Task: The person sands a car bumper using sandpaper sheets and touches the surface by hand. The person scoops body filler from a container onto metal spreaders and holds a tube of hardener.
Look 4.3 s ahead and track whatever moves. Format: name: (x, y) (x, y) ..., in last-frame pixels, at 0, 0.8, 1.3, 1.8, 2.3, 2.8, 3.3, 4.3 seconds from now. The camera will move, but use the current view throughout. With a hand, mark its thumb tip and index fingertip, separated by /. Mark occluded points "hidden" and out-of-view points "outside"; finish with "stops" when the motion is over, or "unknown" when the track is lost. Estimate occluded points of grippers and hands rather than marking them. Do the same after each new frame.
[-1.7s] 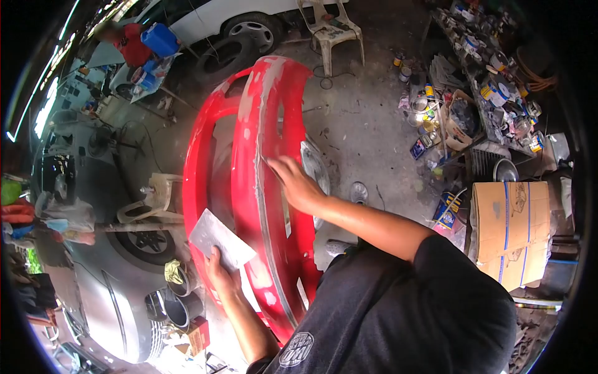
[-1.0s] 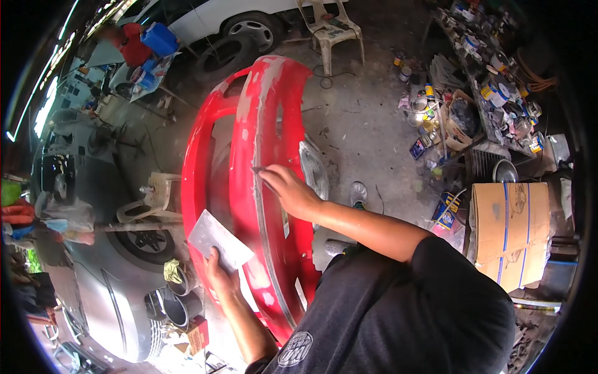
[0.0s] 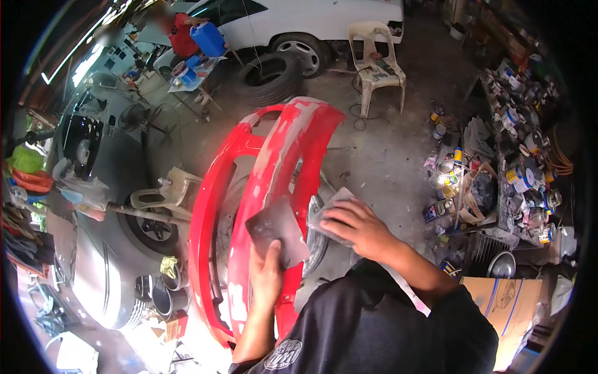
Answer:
dark metal spreader with pink filler edge: (278, 233) (211, 253) (218, 258) (218, 257) (216, 256) (217, 256) (217, 257) (258, 285)
larger metal spreader smeared with pink filler: (336, 216) (292, 154) (282, 163) (265, 238) (298, 176) (290, 170) (270, 239) (307, 285)
left hand: (275, 243)/(270, 234) (205, 257)/(201, 246) (210, 261)/(210, 250) (211, 262)/(213, 251) (208, 261)/(211, 250) (210, 261)/(209, 249) (210, 260)/(212, 249) (249, 292)/(247, 277)
right hand: (344, 237)/(325, 227) (299, 165)/(288, 147) (293, 177)/(280, 157) (276, 251)/(263, 235) (304, 187)/(300, 172) (295, 179)/(287, 166) (282, 249)/(269, 233) (317, 297)/(304, 282)

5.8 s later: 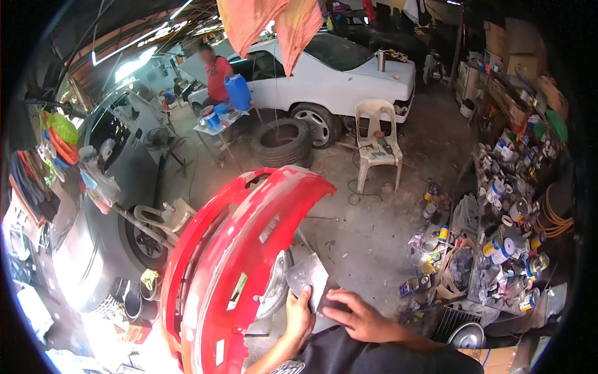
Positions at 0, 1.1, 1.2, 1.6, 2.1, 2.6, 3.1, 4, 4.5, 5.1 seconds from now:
dark metal spreader with pink filler edge: (306, 280) (346, 293) (343, 291) (337, 295) (336, 285) (342, 289) (341, 284) (341, 277) (294, 241) (280, 215)
larger metal spreader smeared with pink filler: (332, 304) (368, 269) (368, 266) (355, 269) (376, 287) (344, 255) (343, 258) (341, 262) (292, 215) (284, 180)
left hand: (308, 287)/(306, 279) (341, 287)/(344, 283) (336, 287)/(337, 281) (330, 290)/(330, 283) (332, 287)/(334, 277) (337, 291)/(339, 282) (308, 292)/(307, 281) (328, 300)/(328, 293) (292, 246)/(293, 239) (273, 216)/(278, 214)
right hand: (341, 321)/(324, 311) (373, 256)/(372, 253) (371, 255)/(372, 251) (356, 260)/(358, 252) (380, 278)/(378, 266) (358, 262)/(356, 254) (266, 277)/(241, 249) (221, 335)/(200, 330) (346, 106)/(355, 85) (296, 171)/(291, 171)

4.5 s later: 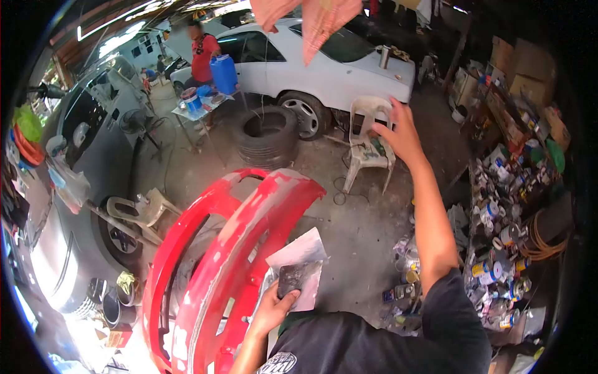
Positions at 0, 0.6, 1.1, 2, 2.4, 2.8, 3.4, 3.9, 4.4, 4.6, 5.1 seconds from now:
dark metal spreader with pink filler edge: (299, 285) (283, 254) (238, 230) (235, 238) (224, 242) (238, 238) (236, 248) (232, 250) (253, 256) (223, 259) (201, 270)
larger metal spreader smeared with pink filler: (297, 252) (286, 206) (268, 220) (284, 253) (287, 238) (264, 243) (290, 234) (276, 232) (253, 219) (218, 225) (191, 237)
left hand: (298, 292)/(297, 281) (275, 256)/(278, 249) (239, 236)/(233, 229) (226, 239)/(230, 233) (220, 244)/(221, 239) (238, 243)/(234, 237) (231, 253)/(232, 247) (235, 255)/(232, 251) (250, 259)/(248, 249) (220, 263)/(213, 255) (200, 275)/(193, 268)
right hand: (376, 123)/(390, 98) (303, 197)/(294, 194) (279, 238)/(258, 236) (301, 249)/(283, 236) (305, 245)/(289, 223) (283, 262)/(256, 251) (299, 243)/(292, 225) (285, 237)/(277, 226) (266, 217)/(257, 219) (254, 219)/(244, 209) (242, 189)/(215, 202)

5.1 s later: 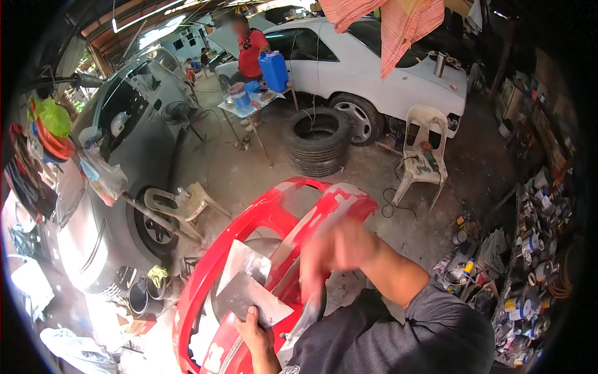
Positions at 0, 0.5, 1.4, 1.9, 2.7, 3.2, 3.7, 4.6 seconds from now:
dark metal spreader with pink filler edge: (252, 301) (260, 296) (300, 264) (303, 247) (290, 268) (306, 336) (304, 312) (315, 286)
larger metal spreader smeared with pink filler: (244, 265) (251, 259) (285, 225) (301, 180) (305, 102) (259, 189) (242, 291) (258, 273)
left hand: (252, 309)/(243, 297) (260, 302)/(252, 291) (301, 271)/(293, 262) (301, 253)/(292, 251) (289, 277)/(279, 273) (308, 341)/(294, 333) (306, 317)/(290, 309) (314, 293)/(297, 283)
right hand: (336, 257)/(299, 269) (385, 161)/(357, 154) (311, 218)/(292, 225) (311, 171)/(301, 175) (320, 95)/(306, 95) (270, 189)/(252, 188) (260, 285)/(259, 305) (277, 264)/(277, 279)

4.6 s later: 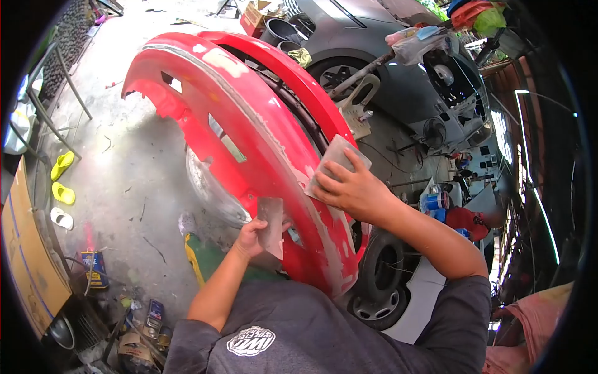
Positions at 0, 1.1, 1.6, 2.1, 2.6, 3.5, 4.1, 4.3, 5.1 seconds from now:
dark metal spreader with pink filler edge: (271, 226) (271, 229) (272, 226) (274, 224) (274, 228) (275, 228) (277, 227) (263, 232) (369, 266)
larger metal spreader smeared with pink filler: (336, 168) (317, 166) (341, 197) (361, 194) (332, 189) (317, 169) (353, 239) (357, 260) (373, 287)
left hand: (264, 224)/(281, 206) (264, 225)/(278, 212) (265, 224)/(281, 206) (267, 223)/(280, 207) (267, 226)/(281, 211) (267, 227)/(281, 212) (269, 226)/(283, 211) (258, 233)/(267, 215) (367, 258)/(360, 243)
right hand: (338, 196)/(319, 189) (305, 199)/(291, 185) (330, 225)/(324, 210) (347, 223)/(334, 209) (323, 218)/(311, 205) (306, 201)/(301, 189) (342, 261)/(336, 249) (352, 278)/(341, 262) (355, 309)/(367, 293)

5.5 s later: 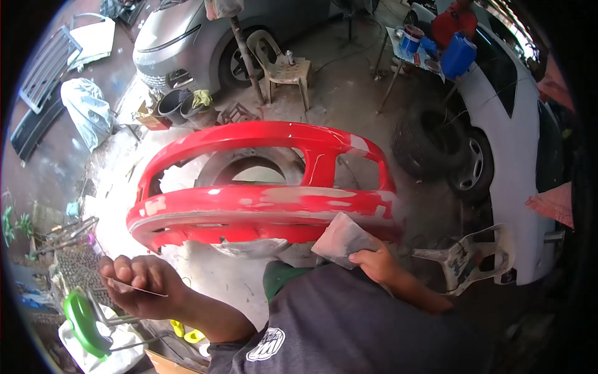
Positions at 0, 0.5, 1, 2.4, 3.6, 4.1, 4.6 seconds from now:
dark metal spreader with pink filler edge: (136, 287) (153, 222) (146, 226) (221, 182) (218, 182) (232, 242) (176, 182)
larger metal spreader smeared with pink filler: (345, 240) (292, 188) (272, 35) (298, 216) (278, 209) (305, 238) (269, 233)
left hand: (106, 284)/(110, 269) (141, 230)/(151, 209) (133, 227)/(145, 210) (215, 179)/(228, 175) (213, 182)/(233, 172) (223, 242)/(237, 226) (167, 183)/(178, 164)
right hand: (351, 257)/(341, 236) (296, 203)/(295, 188) (277, 32)/(280, 37) (289, 233)/(306, 215) (271, 227)/(282, 206) (322, 251)/(318, 230) (262, 244)/(270, 225)

